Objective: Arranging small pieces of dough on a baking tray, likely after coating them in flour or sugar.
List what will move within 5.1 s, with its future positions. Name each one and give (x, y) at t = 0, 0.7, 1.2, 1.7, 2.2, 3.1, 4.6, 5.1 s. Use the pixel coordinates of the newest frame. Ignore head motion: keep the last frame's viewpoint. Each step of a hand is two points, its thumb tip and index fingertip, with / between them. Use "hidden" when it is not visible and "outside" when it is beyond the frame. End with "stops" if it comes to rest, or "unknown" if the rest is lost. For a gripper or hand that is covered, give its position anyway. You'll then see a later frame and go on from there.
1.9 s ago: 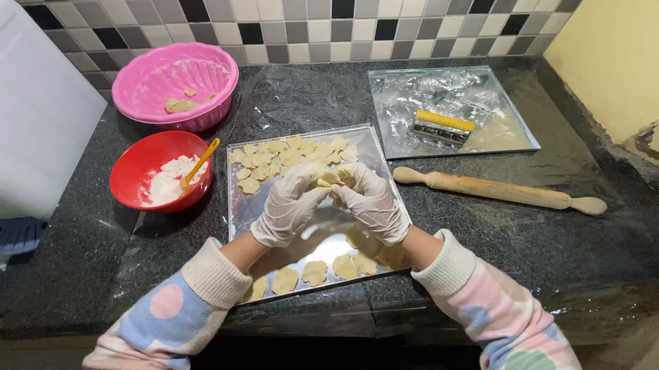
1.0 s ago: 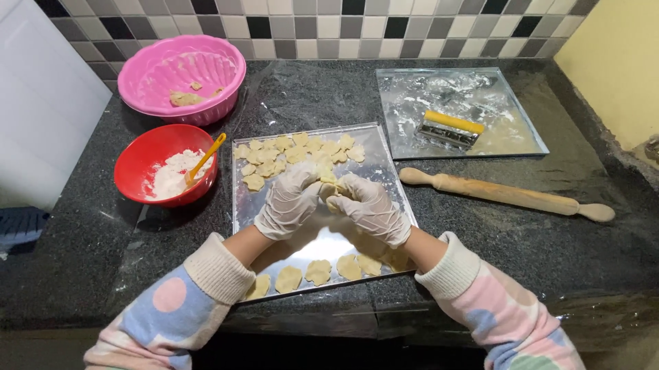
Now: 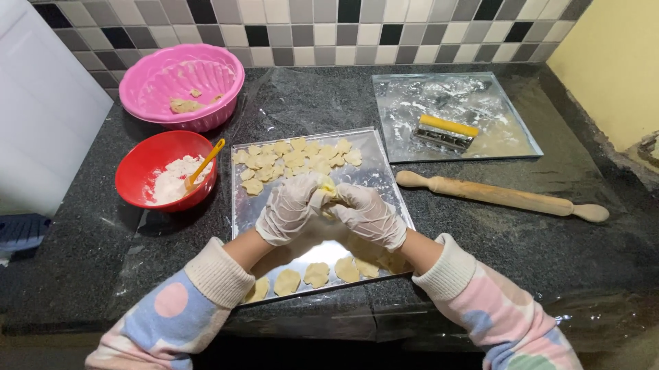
flower-shaped dough piece: (328, 191) (332, 190) (333, 181) (341, 186) (344, 186) (341, 185) (348, 178) (322, 168)
lump of dough scraps: hidden hidden hidden (327, 180) (325, 174) (324, 175) (317, 168) hidden
left hand: (335, 199)/(332, 192) (324, 195)/(321, 188) (327, 186)/(327, 178) (338, 200)/(339, 190) (320, 185)/(334, 180) (332, 190)/(330, 188) (321, 178)/(323, 173) (317, 192)/(312, 188)
right hand: (328, 204)/(330, 199) (327, 194)/(332, 189) (333, 183)/(335, 181) (346, 175)/(347, 179) (340, 178)/(342, 180) (339, 181)/(342, 180) (348, 176)/(348, 181) (330, 176)/(326, 173)

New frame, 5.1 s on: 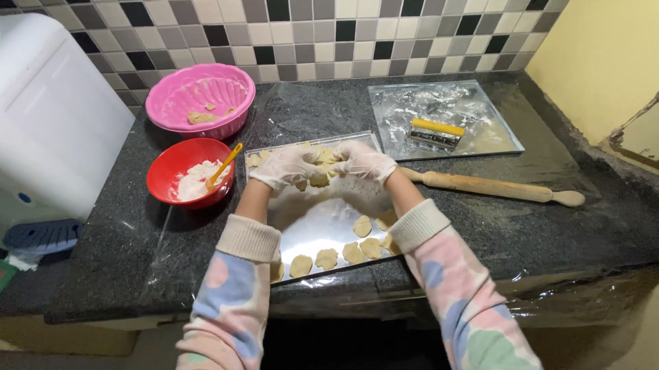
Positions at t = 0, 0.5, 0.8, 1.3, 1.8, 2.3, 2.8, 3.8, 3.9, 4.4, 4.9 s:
flower-shaped dough piece: (327, 161) (325, 161) (328, 157) (332, 149) (328, 156) (336, 151) (337, 150) (327, 151) stops
lump of dough scraps: hidden hidden hidden (323, 137) (320, 139) (317, 140) (304, 145) hidden hidden hidden hidden
left hand: (325, 180)/(320, 177) (321, 160)/(322, 157) (323, 149)/(321, 149) (327, 147)/(330, 138) (318, 150)/(318, 147) (318, 150)/(321, 141) (299, 148)/(303, 156) (329, 155)/(327, 144) (325, 156)/(325, 147) (315, 157)/(312, 154) (319, 156)/(319, 147)
right hand: (335, 169)/(331, 168) (329, 159)/(326, 153) (326, 151)/(328, 152) (327, 151)/(326, 148) (327, 159)/(325, 157) (334, 157)/(338, 150) (334, 161)/(333, 148) (328, 152)/(326, 148) (332, 158)/(326, 146) (327, 148)/(326, 141) (334, 141)/(332, 142)

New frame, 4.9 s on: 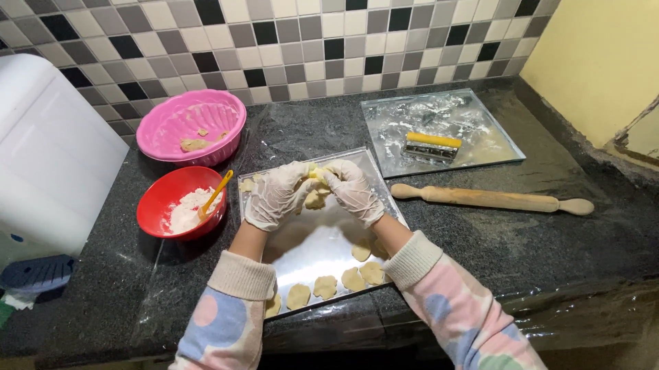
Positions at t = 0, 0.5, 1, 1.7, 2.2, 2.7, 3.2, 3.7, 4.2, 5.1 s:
flower-shaped dough piece: (318, 175) (323, 169) (319, 175) (315, 177) (318, 175) (332, 254) (340, 259) stops
squarish dough piece: hidden hidden hidden hidden hidden hidden hidden (323, 206) (321, 214) (314, 191)
left hand: (308, 183)/(308, 174) (303, 179)/(307, 167) (300, 184)/(307, 173) (303, 182)/(305, 174) (308, 177)/(309, 172) (295, 168)/(294, 169) (309, 200)/(310, 186) (304, 212)/(296, 200) (304, 214)/(298, 204) (309, 186)/(303, 190)
right hand: (324, 166)/(322, 167) (312, 177)/(318, 165) (313, 179)/(318, 164) (315, 185)/(315, 176) (318, 178)/(317, 174) (332, 255)/(329, 251) (335, 191)/(338, 183) (322, 209)/(321, 200) (321, 216)/(323, 206) (317, 189)/(319, 195)

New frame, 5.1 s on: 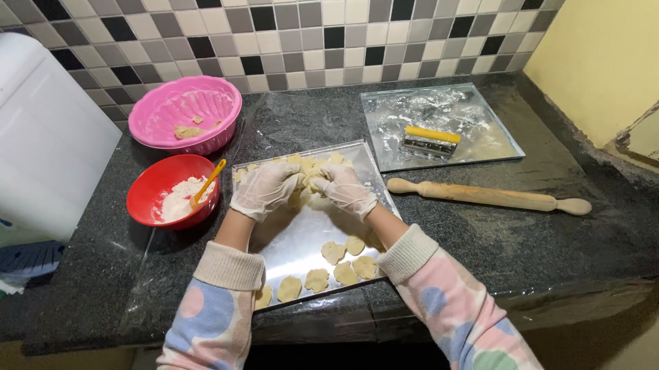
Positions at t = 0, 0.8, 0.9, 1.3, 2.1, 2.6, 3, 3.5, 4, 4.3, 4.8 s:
squarish dough piece: (308, 183) (313, 178) (310, 178) (311, 182) (317, 172) (313, 178) (311, 182) (304, 256) stops
left hand: (303, 178)/(297, 182) (303, 182)/(303, 176) (301, 183)/(301, 176) (301, 187)/(300, 185) (308, 180)/(306, 172) (301, 182)/(302, 170) (300, 172)/(296, 174) (289, 159)/(285, 160) (289, 167)/(290, 162) (291, 167)/(292, 162) (296, 170)/(294, 168)
right hand: (311, 181)/(313, 188) (313, 177)/(314, 173) (310, 177)/(312, 175) (306, 182)/(303, 174) (317, 162)/(318, 156) (310, 173)/(310, 169) (306, 186)/(309, 174) (304, 260)/(301, 255) (316, 195)/(307, 164) (310, 193)/(320, 184) (327, 159)/(324, 158)

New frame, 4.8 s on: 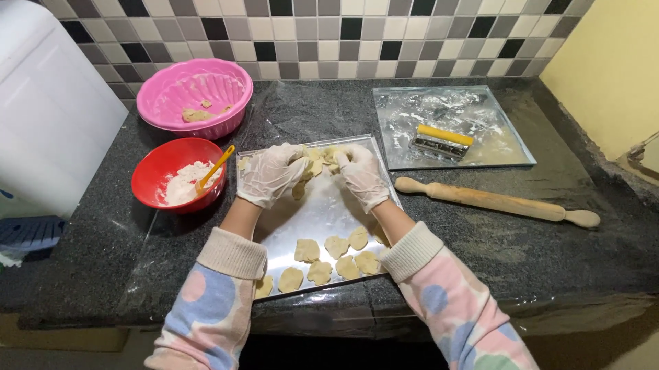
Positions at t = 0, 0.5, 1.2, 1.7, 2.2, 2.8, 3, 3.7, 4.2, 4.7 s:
rounded dough piece: (332, 158) (317, 160) (320, 162) (320, 169) (320, 170) (316, 165) (315, 167) (324, 174) (325, 174) (319, 176)
left hand: (307, 160)/(305, 158) (310, 163)/(309, 169) (318, 167)/(318, 161) (315, 168)/(313, 163) (313, 170)/(309, 168) (307, 158)/(311, 156) (309, 160)/(311, 154) (316, 172)/(317, 169) (316, 174)/(318, 170) (312, 176)/(315, 169)
right hand: (339, 151)/(335, 150) (320, 158)/(319, 151) (315, 158)/(316, 152) (323, 160)/(320, 169) (322, 161)/(320, 172) (311, 159)/(313, 159) (312, 162)/(313, 168) (323, 164)/(323, 167) (326, 158)/(326, 168) (320, 168)/(320, 172)

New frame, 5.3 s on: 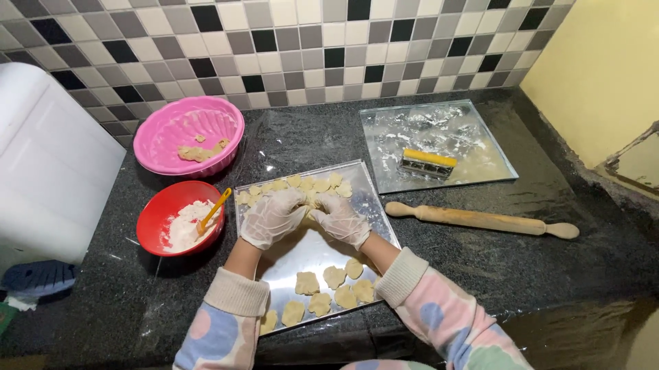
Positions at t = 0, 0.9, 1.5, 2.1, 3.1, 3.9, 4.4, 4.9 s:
rounded dough piece: (311, 209) (310, 199) (310, 205) (312, 210) (268, 308) stops
small dough cutout: hidden hidden hidden hidden hidden (305, 212) (320, 222) (319, 216)
left hand: (305, 210)/(307, 205) (307, 197)/(308, 191) (303, 198)/(304, 196) (311, 206)/(311, 205) (284, 182)/(289, 182) (276, 173)/(280, 175) (285, 183)/(288, 176) (289, 192)/(291, 187)
right hand: (310, 213)/(313, 213) (312, 199)/(313, 204) (306, 206)/(311, 209) (314, 199)/(316, 203) (288, 263)/(280, 257) (304, 227)/(309, 217) (324, 234)/(322, 226) (315, 222)/(313, 216)

